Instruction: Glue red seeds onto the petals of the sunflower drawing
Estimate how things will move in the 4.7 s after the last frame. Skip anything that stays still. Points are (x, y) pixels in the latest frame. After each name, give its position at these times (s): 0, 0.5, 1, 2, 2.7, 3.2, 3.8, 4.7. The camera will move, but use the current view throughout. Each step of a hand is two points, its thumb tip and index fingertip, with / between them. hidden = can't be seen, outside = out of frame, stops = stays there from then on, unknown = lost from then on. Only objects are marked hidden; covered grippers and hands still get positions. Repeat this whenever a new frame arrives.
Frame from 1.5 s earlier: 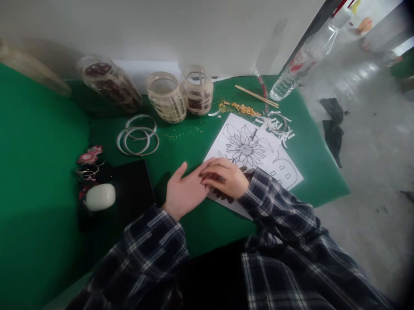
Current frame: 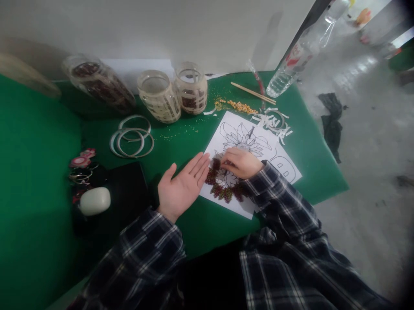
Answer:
right hand: (221, 164)/(222, 164) (221, 164)/(222, 163) (223, 161)/(223, 161) (224, 163)/(224, 162) (223, 165)/(221, 165) (221, 165)/(220, 163) (219, 164)/(221, 161) (200, 182)/(200, 180)

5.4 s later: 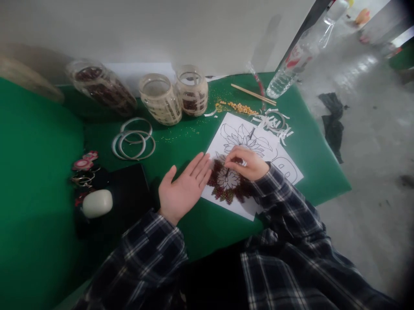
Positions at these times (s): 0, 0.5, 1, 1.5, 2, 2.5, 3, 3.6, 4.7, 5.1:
sunflower drawing sheet: (237, 164) (237, 164) (237, 164) (237, 164) (237, 164) (237, 164) (239, 164) (242, 165) (245, 172) (245, 172)
left hand: (177, 163)/(202, 154) (175, 164)/(198, 154) (175, 164)/(197, 154) (176, 164)/(196, 154) (185, 166)/(191, 155) (187, 168)/(193, 157) (228, 183)/(225, 161) (224, 181)/(220, 162) (187, 180)/(193, 161) (170, 180)/(176, 154)
right hand: (223, 165)/(224, 166) (222, 165)/(223, 166) (221, 165)/(223, 162) (221, 164)/(224, 161) (256, 131)/(252, 140) (300, 120)/(290, 133) (269, 146)/(264, 151) (268, 151)/(262, 156) (265, 144)/(268, 137) (261, 140)/(268, 131)

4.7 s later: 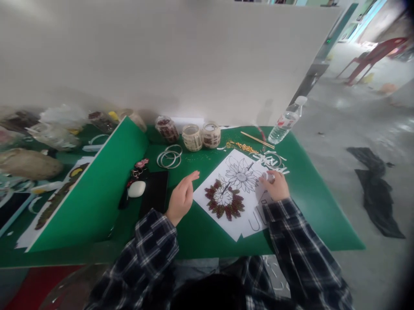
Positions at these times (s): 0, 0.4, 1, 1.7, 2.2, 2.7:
sunflower drawing sheet: (233, 189) (233, 189) (230, 192) (227, 194) (217, 198) (214, 203)
left hand: (191, 185)/(198, 173) (181, 182)/(190, 166) (191, 196)/(196, 180) (201, 200)/(194, 181) (202, 177)/(196, 163) (226, 253)/(227, 222)
right hand: (261, 177)/(267, 173) (259, 174)/(267, 168) (260, 176)/(266, 175) (259, 188)/(264, 191) (248, 226)/(259, 231) (241, 242)/(248, 254)

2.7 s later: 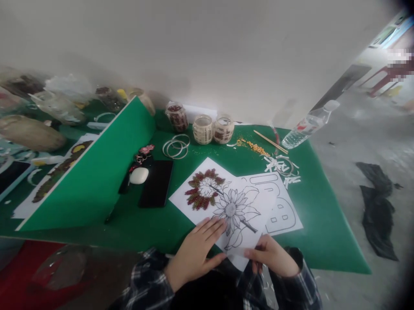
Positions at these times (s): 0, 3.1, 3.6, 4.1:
sunflower drawing sheet: (220, 204) (210, 202) (238, 213) (235, 204)
right hand: (243, 250)/(247, 261) (237, 234)/(250, 239) (279, 217)/(274, 217) (265, 179)/(264, 178)

